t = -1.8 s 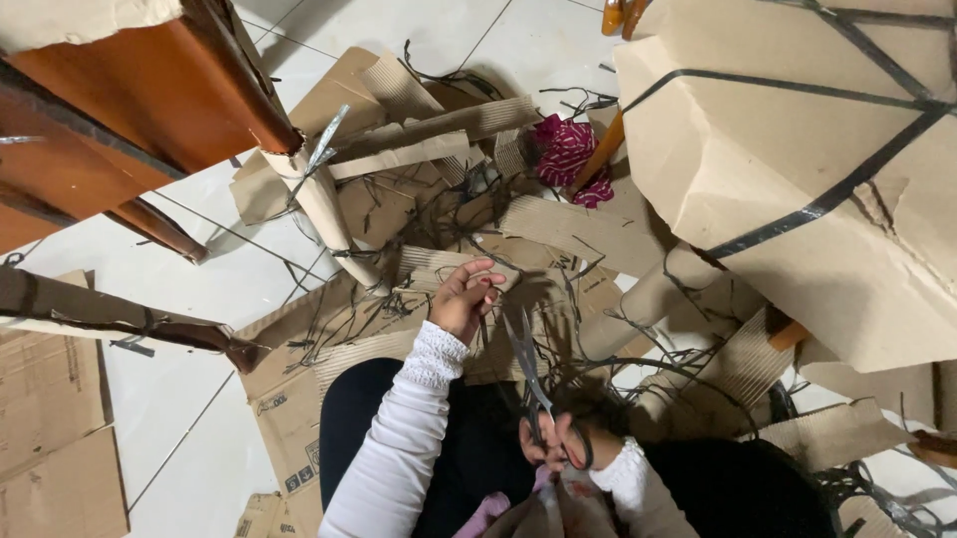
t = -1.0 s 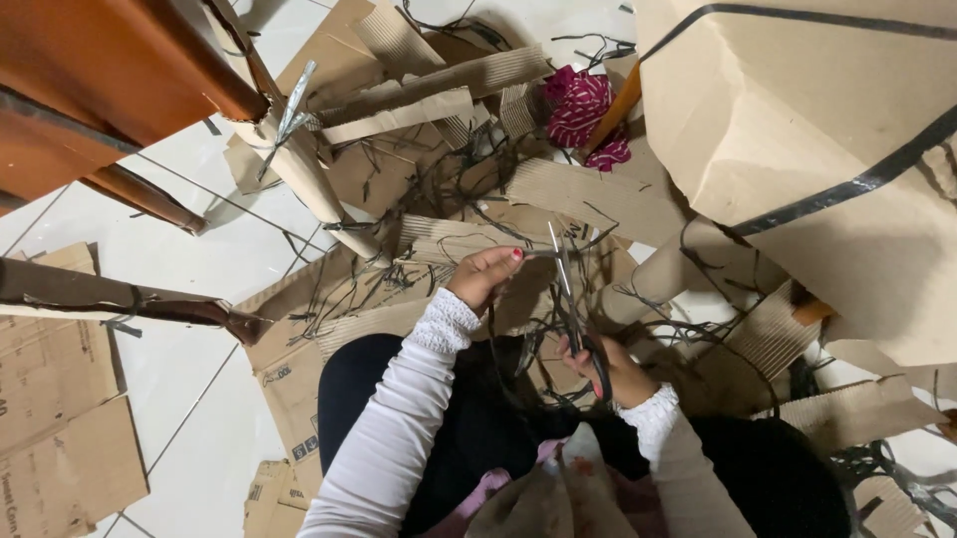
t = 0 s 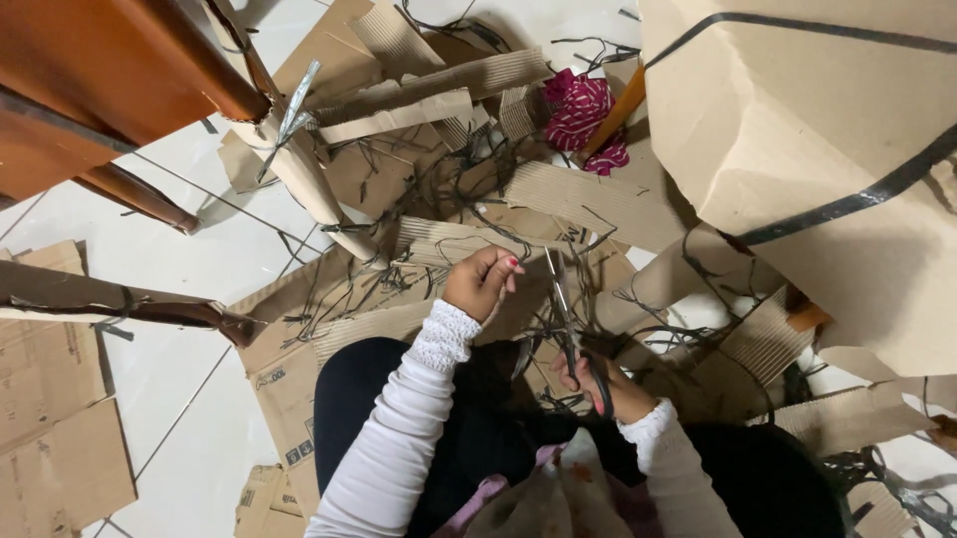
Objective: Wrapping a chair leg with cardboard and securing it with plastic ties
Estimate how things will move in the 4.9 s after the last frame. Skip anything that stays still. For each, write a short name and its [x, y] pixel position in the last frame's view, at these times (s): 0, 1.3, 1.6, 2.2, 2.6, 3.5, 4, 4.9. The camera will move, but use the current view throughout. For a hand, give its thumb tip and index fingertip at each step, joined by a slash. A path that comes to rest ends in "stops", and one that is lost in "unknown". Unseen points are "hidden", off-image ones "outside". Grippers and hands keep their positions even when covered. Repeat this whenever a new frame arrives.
black-handled scissors: [573, 332] [576, 343] [597, 324] [596, 308] [590, 300] [582, 270] [589, 273] [588, 189]
bunch of black plastic ties: hidden [540, 339] [556, 304] [520, 268] [531, 276] [542, 281] [540, 276] [546, 256]
left hand: [513, 259]/[519, 272] [547, 312]/[546, 326] [529, 306]/[539, 311] [512, 254]/[523, 265] [521, 257]/[535, 268] [533, 270]/[549, 272] [529, 267]/[543, 258] [550, 327]/[554, 349]
right hand: [580, 350]/[556, 370] [623, 374]/[566, 402] [643, 364]/[621, 388] [557, 336]/[572, 312] [553, 332]/[560, 331] [535, 309]/[546, 299] [540, 302]/[546, 291] [534, 238]/[536, 245]

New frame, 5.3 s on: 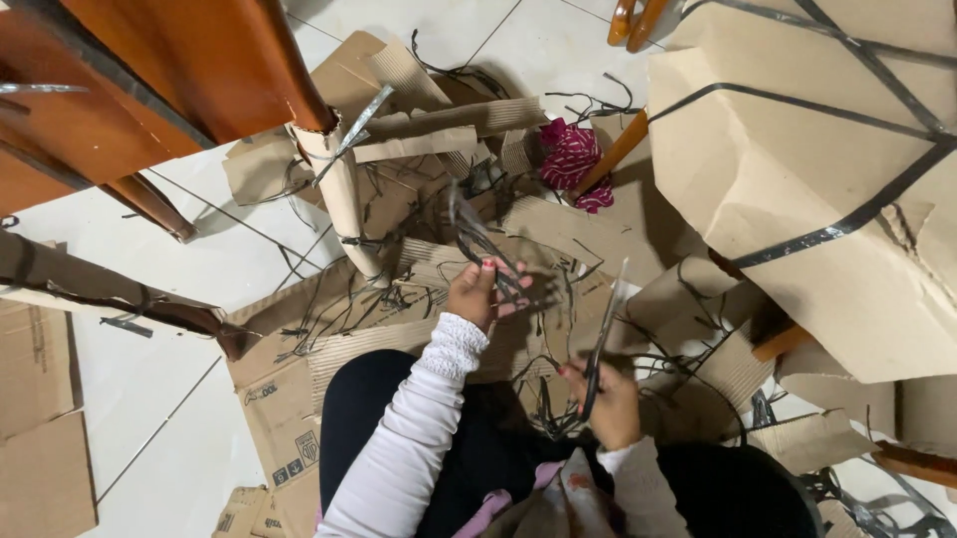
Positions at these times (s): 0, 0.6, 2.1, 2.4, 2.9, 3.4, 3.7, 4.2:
black-handled scissors: [603, 341] [533, 400] [552, 346] [547, 359] stops
bunch of black plastic ties: [490, 257] [476, 266] [508, 283] [498, 278] stops
left hand: [489, 264]/[499, 264] [489, 265]/[502, 263] [523, 285]/[539, 290] [521, 282]/[538, 288] [525, 282]/[544, 286] [527, 282]/[543, 290] [518, 278]/[535, 273] [518, 278]/[537, 269]
right hand: [567, 377]/[570, 366] [582, 411]/[524, 459] [594, 354]/[542, 396] [577, 362]/[547, 405] [573, 368]/[543, 408] [570, 367]/[545, 406] [584, 369]/[537, 404] [583, 369]/[534, 407]

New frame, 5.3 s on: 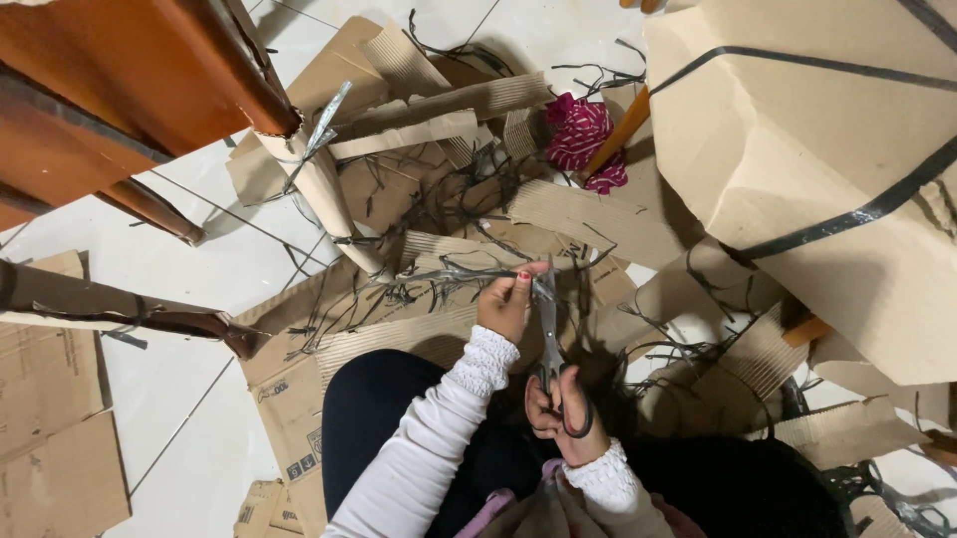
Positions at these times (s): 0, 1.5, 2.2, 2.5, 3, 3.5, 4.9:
black-handled scissors: [550, 356] [566, 347] [557, 360] [563, 357] [525, 359] [565, 301] [565, 301]
bunch of black plastic ties: [486, 275] [518, 268] [517, 269] [507, 264] [512, 257] [571, 340] [557, 293]
left hand: [528, 275]/[543, 268] [550, 313]/[506, 317] [539, 319]/[508, 317] [534, 312]/[500, 308] [543, 310]/[506, 312] [579, 383]/[572, 372] [542, 284]/[553, 295]
right hand: [582, 365]/[547, 404] [559, 379]/[554, 395] [591, 387]/[553, 415] [597, 373]/[568, 413] [529, 388]/[525, 372] [595, 323]/[589, 322] [631, 342]/[620, 336]

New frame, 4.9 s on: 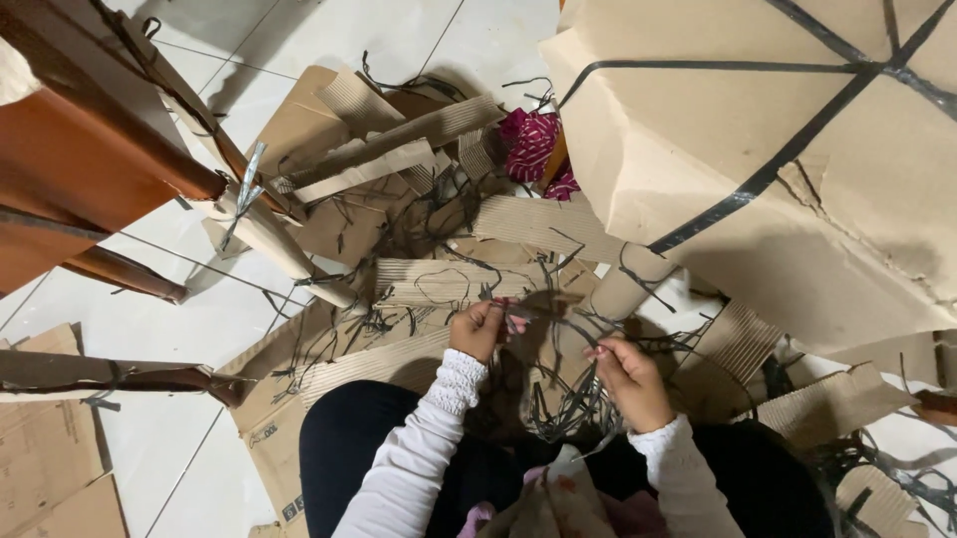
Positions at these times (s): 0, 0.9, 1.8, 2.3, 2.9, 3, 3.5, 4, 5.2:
bunch of black plastic ties: [523, 309] [556, 335] [525, 335] hidden hidden hidden hidden hidden hidden
thin black plastic tie: hidden hidden [651, 379] [589, 375] [590, 415] [587, 420] [555, 429] [560, 354] [580, 353]
left hand: [508, 303]/[520, 312] [547, 327]/[562, 332] [527, 346]/[504, 318] [584, 369]/[587, 374] [515, 340]/[506, 328] [517, 342]/[519, 334] [551, 330]/[548, 317] [556, 352]/[560, 338] [563, 362]/[570, 348]
right hand: [602, 349]/[590, 344] [578, 345]/[572, 341] [652, 379]/[641, 382] [596, 385]/[592, 380] [596, 419]/[592, 418] [592, 423]/[589, 423] [560, 436]/[560, 427] [557, 370]/[558, 360] [577, 360]/[579, 331]

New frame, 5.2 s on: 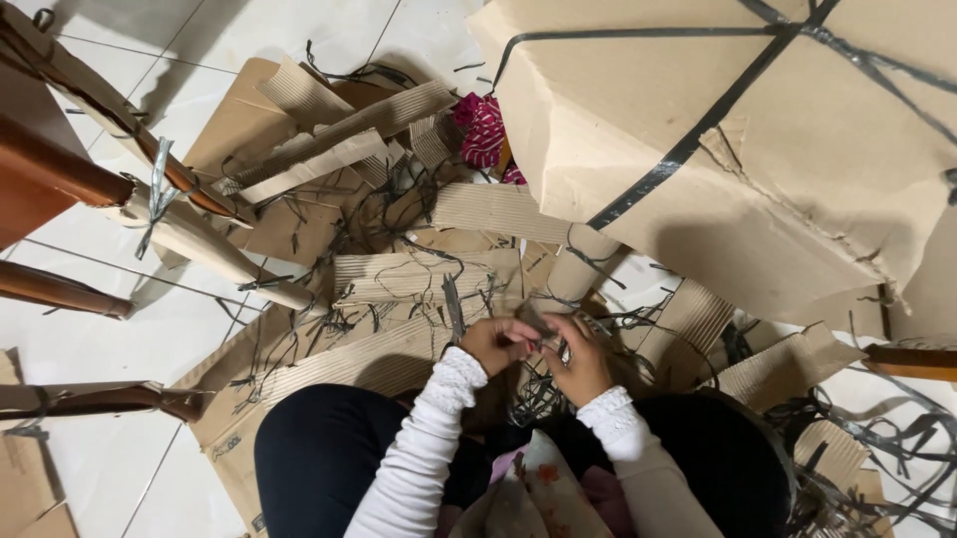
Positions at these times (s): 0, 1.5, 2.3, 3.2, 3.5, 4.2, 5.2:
thin black plastic tie: [544, 341] [568, 343] [553, 312] [540, 300] [543, 339] [551, 357] [532, 344]
left hand: [529, 351]/[536, 336] [528, 330]/[524, 319] [514, 312]/[512, 294] [498, 305]/[487, 291] [516, 326]/[517, 326] [544, 358]/[541, 348] [533, 344]/[528, 330]
right hand: [541, 348]/[541, 318] [602, 354]/[608, 337] [592, 306]/[591, 299] [573, 314]/[571, 313] [573, 334]/[567, 335] [558, 381]/[559, 388] [545, 362]/[537, 355]

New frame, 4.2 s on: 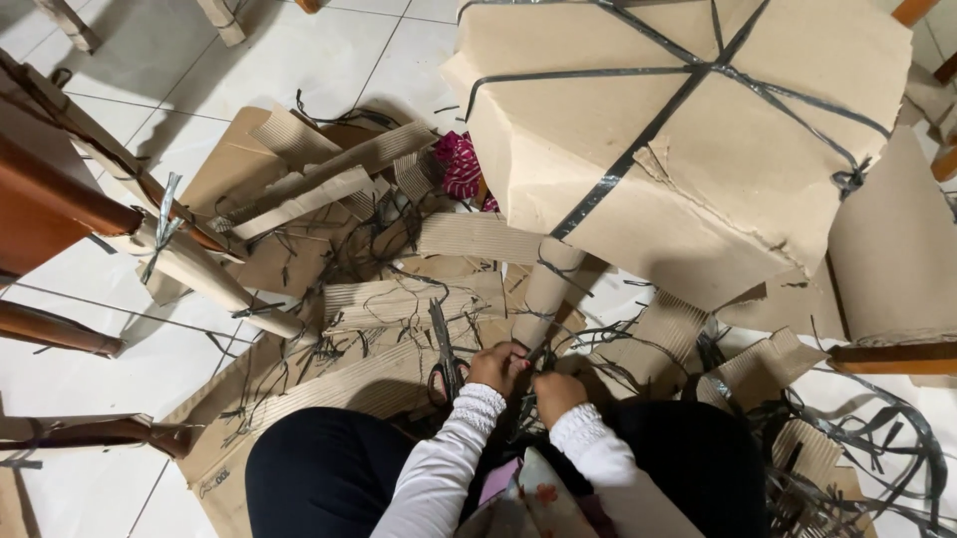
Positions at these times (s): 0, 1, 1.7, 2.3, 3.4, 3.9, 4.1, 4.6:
thin black plastic tie: [535, 362] [516, 349] [518, 355] [529, 352] [530, 344] stops
left hand: [528, 363]/[525, 353] [517, 349]/[511, 336] [522, 355]/[514, 367] [502, 335]/[499, 353] [525, 350]/[534, 346] [523, 340]/[529, 341] [519, 337]/[522, 336] [520, 337]/[519, 336]
right hand: [542, 385]/[544, 393] [528, 365]/[520, 359] [528, 360]/[523, 354] [552, 334]/[556, 339] [533, 358]/[529, 352] [537, 346]/[530, 340] [536, 348]/[526, 341] [530, 354]/[532, 346]

